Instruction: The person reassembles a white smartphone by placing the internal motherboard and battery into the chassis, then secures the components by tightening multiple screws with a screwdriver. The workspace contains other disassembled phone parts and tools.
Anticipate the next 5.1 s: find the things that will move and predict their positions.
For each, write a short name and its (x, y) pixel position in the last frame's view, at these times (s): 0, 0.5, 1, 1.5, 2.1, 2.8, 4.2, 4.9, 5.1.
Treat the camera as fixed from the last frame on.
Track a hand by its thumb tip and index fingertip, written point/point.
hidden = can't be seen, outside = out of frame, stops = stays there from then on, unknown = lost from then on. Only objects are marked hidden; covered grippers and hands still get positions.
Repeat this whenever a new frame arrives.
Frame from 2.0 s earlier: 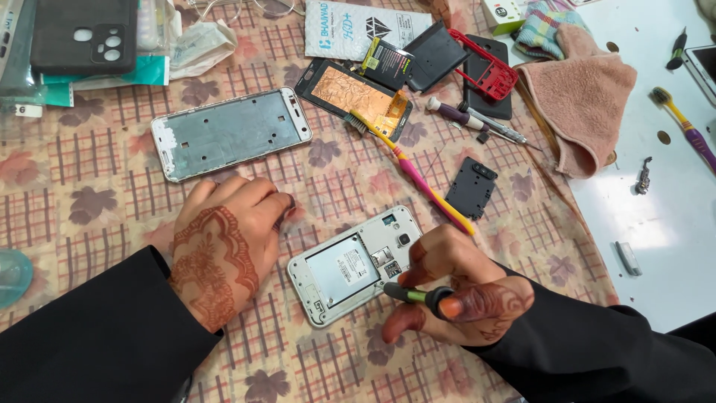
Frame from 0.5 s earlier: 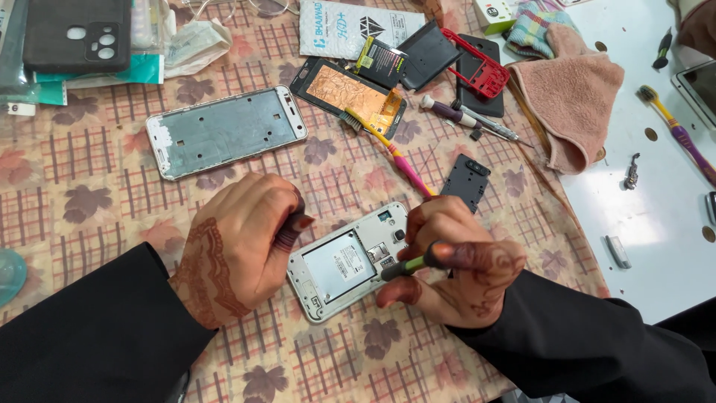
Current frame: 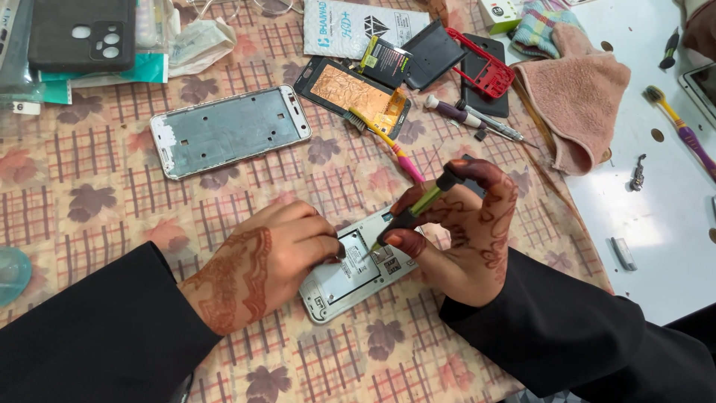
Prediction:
green and black screwdriver: (416, 208) (406, 211) (410, 210) (403, 193) (389, 227) (386, 232) (382, 290) (396, 266) (390, 278)
white smartphone with open back: (358, 263) (358, 263) (358, 263) (363, 262) (377, 264) stops
left hand: (308, 265)/(335, 247) (308, 248)/(323, 227) (317, 335)/(298, 290) (323, 345)/(283, 261) (329, 335)/(321, 249) (328, 333)/(338, 242) (312, 379)/(328, 327) (314, 387)/(321, 326) (315, 390)/(313, 329)
right hand: (394, 237)/(451, 167) (389, 239)/(443, 185) (392, 237)/(448, 182) (398, 207)/(430, 142) (387, 240)/(415, 162) (384, 246)/(408, 170) (370, 316)/(410, 257) (389, 291)/(433, 221) (378, 308)/(424, 248)

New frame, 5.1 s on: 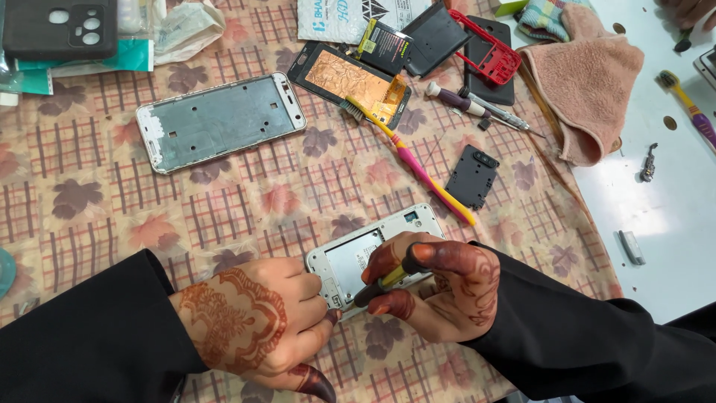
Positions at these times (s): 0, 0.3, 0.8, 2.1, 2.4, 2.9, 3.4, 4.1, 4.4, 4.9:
green and black screwdriver: (388, 279) (384, 294) (386, 327) (393, 330) (390, 321) (392, 355) (389, 352) (399, 342) (396, 341) (399, 334)
left hand: (312, 391)/(310, 328) (308, 388)/(311, 328) (307, 381)/(310, 327) (311, 320)/(327, 294) (278, 271)/(299, 240) (232, 216)/(263, 194) (237, 222)/(263, 207) (228, 208)/(259, 189) (242, 217)/(267, 194) (258, 227)/(286, 202)
right hand: (376, 308)/(423, 248) (372, 317)/(418, 271) (401, 345)/(383, 327) (363, 354)/(394, 326) (367, 366)/(427, 332) (356, 378)/(388, 337) (379, 375)/(403, 349) (391, 372)/(410, 344) (381, 362)/(405, 333) (394, 368)/(391, 330)

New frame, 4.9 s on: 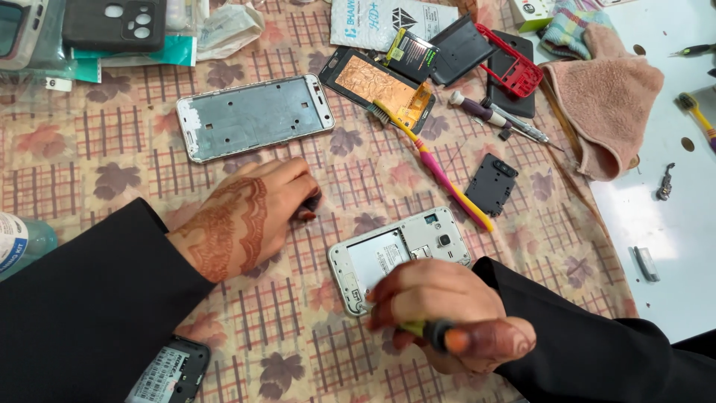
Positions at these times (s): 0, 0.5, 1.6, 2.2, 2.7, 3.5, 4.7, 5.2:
green and black screwdriver: (414, 328) (408, 344) (402, 290) (395, 199) (403, 203) (394, 201) (403, 216) (394, 243)
left hand: (278, 224)/(307, 200) (293, 217)/(322, 193) (310, 194)/(304, 150) (304, 195)/(305, 146) (309, 199)/(307, 149) (317, 249)/(310, 153) (297, 253)/(310, 162) (297, 254)/(313, 165)
right hand: (408, 361)/(406, 324) (428, 358)/(384, 332) (391, 312)/(429, 258) (397, 218)/(437, 187) (407, 214)/(461, 174) (398, 210)/(448, 172) (403, 231)/(458, 194) (387, 254)/(446, 221)

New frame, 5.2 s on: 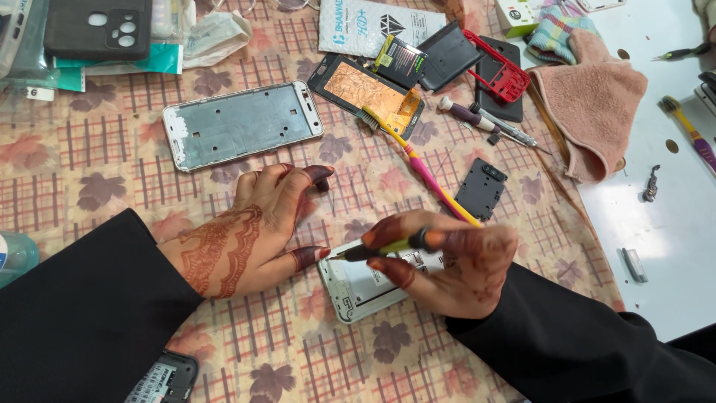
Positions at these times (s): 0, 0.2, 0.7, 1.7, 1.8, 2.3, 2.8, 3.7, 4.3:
green and black screwdriver: (386, 247) (375, 268) (361, 255) (347, 337) (352, 328) (347, 244) (348, 256) (353, 273) (360, 259)
left hand: (289, 260)/(304, 170) (288, 262)/(309, 173) (320, 264)/(331, 237) (315, 293)/(328, 267) (316, 303)/(330, 273) (319, 277)/(331, 247) (350, 332)/(321, 233) (341, 339)/(308, 234) (326, 339)/(307, 237)
right hand: (379, 259)/(438, 226) (385, 272)/(370, 268) (374, 254)/(358, 237) (346, 386)/(365, 381) (337, 364)/(361, 347) (345, 270)/(356, 240) (362, 271)/(367, 254) (327, 288)/(377, 265) (352, 263)/(365, 249)

